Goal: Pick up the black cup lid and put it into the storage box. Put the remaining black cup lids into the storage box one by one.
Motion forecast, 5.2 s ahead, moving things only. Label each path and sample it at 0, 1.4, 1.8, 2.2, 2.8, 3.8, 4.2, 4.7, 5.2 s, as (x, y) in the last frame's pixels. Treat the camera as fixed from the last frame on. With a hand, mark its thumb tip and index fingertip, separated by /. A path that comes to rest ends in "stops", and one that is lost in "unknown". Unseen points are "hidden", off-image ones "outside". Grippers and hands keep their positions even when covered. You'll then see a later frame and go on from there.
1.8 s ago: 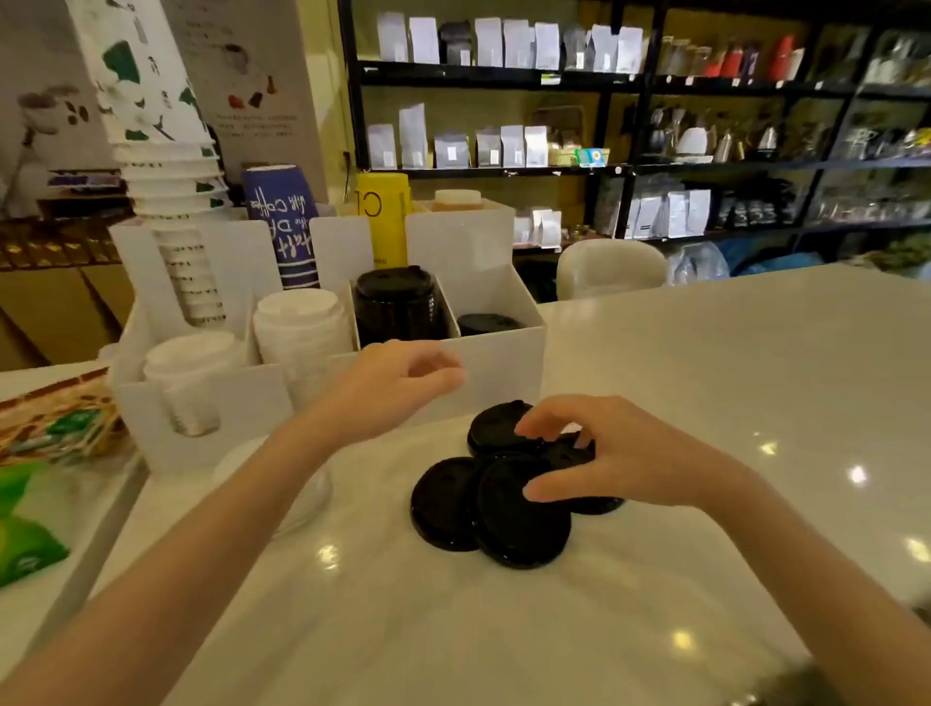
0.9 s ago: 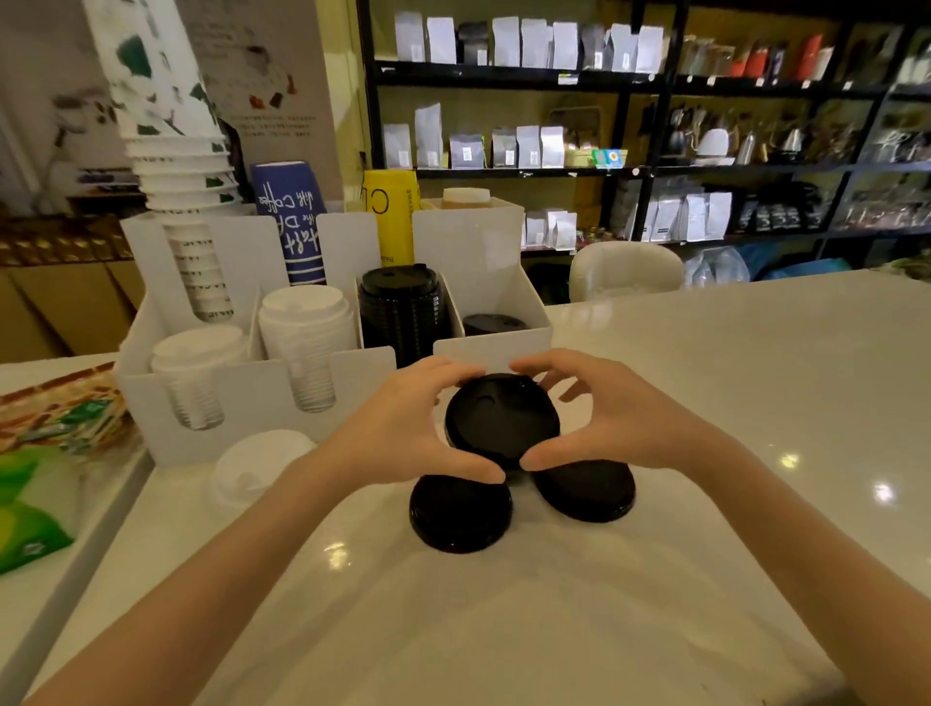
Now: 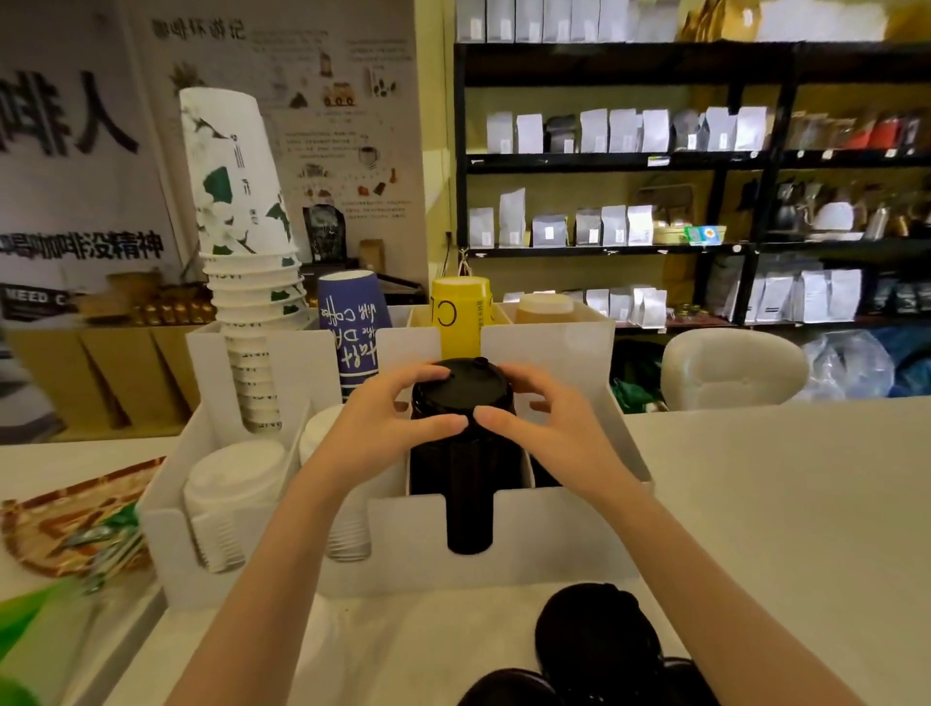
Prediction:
black cup lid: (463, 386) (464, 415) (464, 415) (464, 415) (464, 415) hidden hidden hidden hidden
black cup lid: (684, 686) (684, 686) (684, 686) outside (732, 629) (471, 360) (463, 389) (461, 396) (459, 401)
left hand: (472, 421)/(460, 367) (492, 431)/(476, 375) (718, 693)/(699, 562) outside/(720, 695) outside/(741, 591) (455, 390)/(447, 348) (451, 410)/(445, 369) (459, 417)/(441, 371) (462, 413)/(431, 352)
right hand: (477, 406)/(487, 358) (537, 485)/(540, 415) (713, 659)/(708, 568) outside/(728, 653) outside/(748, 575) (491, 379)/(497, 335) (479, 398)/(485, 359) (476, 410)/(486, 372) (488, 418)/(504, 358)

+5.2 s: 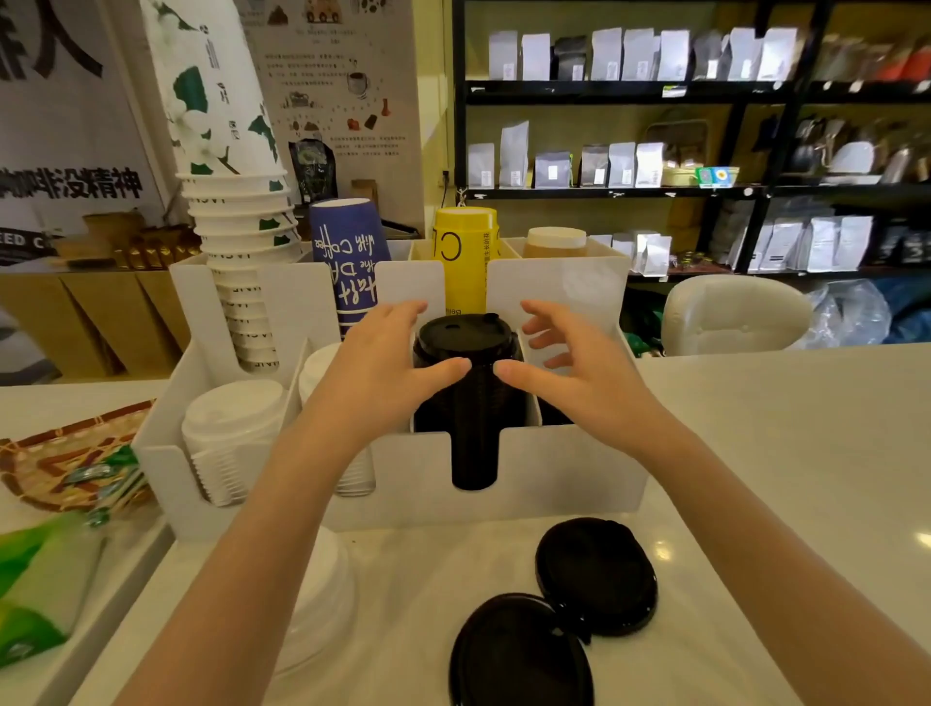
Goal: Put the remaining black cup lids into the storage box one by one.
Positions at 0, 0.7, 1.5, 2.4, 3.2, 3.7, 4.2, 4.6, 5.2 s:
black cup lid: (596, 575) (603, 574) (612, 436) (466, 325) (466, 332) (466, 332) (466, 332) (466, 332) hidden
black cup lid: (519, 657) (519, 657) (519, 657) (519, 657) (519, 657) (519, 657) (531, 637) (522, 620) (494, 367)
left hand: (470, 349)/(436, 286) (630, 646)/(566, 560) (640, 491)/(580, 372) (485, 349)/(449, 292) (476, 358)/(460, 307) (498, 373)/(467, 291) outside/(504, 579) outside/(507, 606) (518, 422)/(457, 319)
right hand: (498, 354)/(514, 293) (613, 621)/(591, 509) (634, 482)/(615, 373) (482, 341)/(494, 277) (470, 343)/(493, 286) (511, 381)/(526, 317) (557, 575)/(532, 578) (546, 572)/(522, 588) (558, 326)/(520, 332)

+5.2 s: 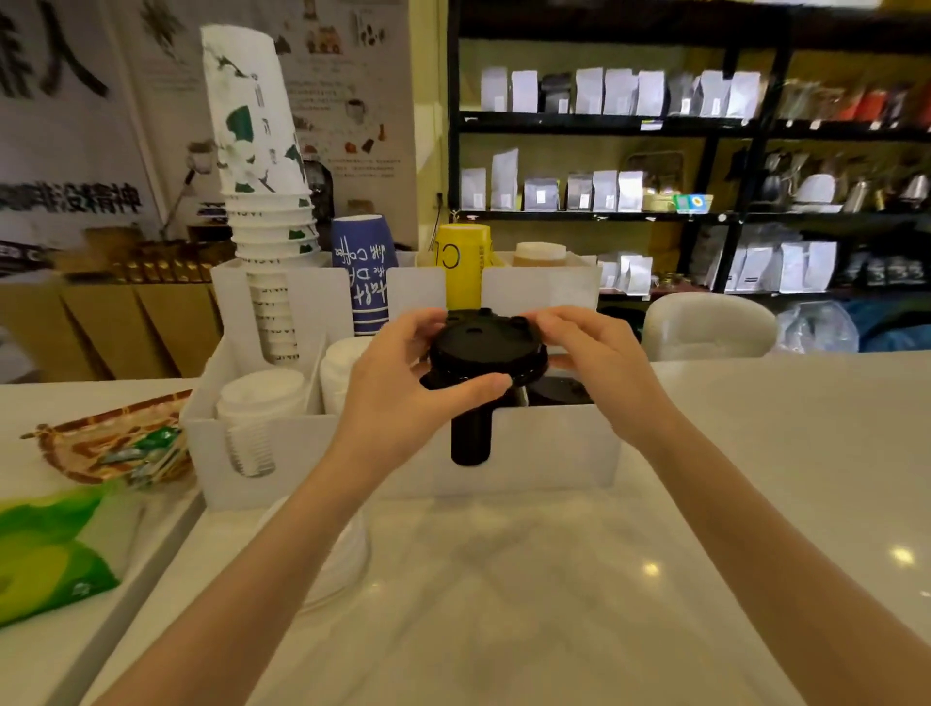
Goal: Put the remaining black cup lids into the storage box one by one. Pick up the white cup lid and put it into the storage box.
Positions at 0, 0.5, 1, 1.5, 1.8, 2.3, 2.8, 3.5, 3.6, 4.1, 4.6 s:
black cup lid: (487, 351) (461, 312) (462, 324) stops
small stack of white cup lids: (329, 556) (329, 556) (329, 556) (329, 556) (329, 556) (329, 556) (312, 542) (239, 371) (239, 344) (257, 363) (258, 370)
left hand: (507, 382)/(459, 306) (486, 323)/(437, 272) (484, 335)/(447, 291) (482, 337)/(449, 296) (459, 305)/(438, 246) (346, 531)/(296, 440) (338, 594)/(286, 486) (259, 405)/(217, 322) (261, 378)/(221, 310) (274, 388)/(243, 341) (276, 397)/(248, 348)
right hand: (539, 313)/(509, 318) (511, 287)/(482, 286) (512, 294)/(482, 299) (510, 297)/(492, 315) (486, 294)/(478, 263) (360, 481)/(352, 458) (333, 515)/(326, 503) (267, 340)/(268, 325) (264, 316)/(264, 303) (276, 338)/(273, 332) (276, 344)/(288, 351)

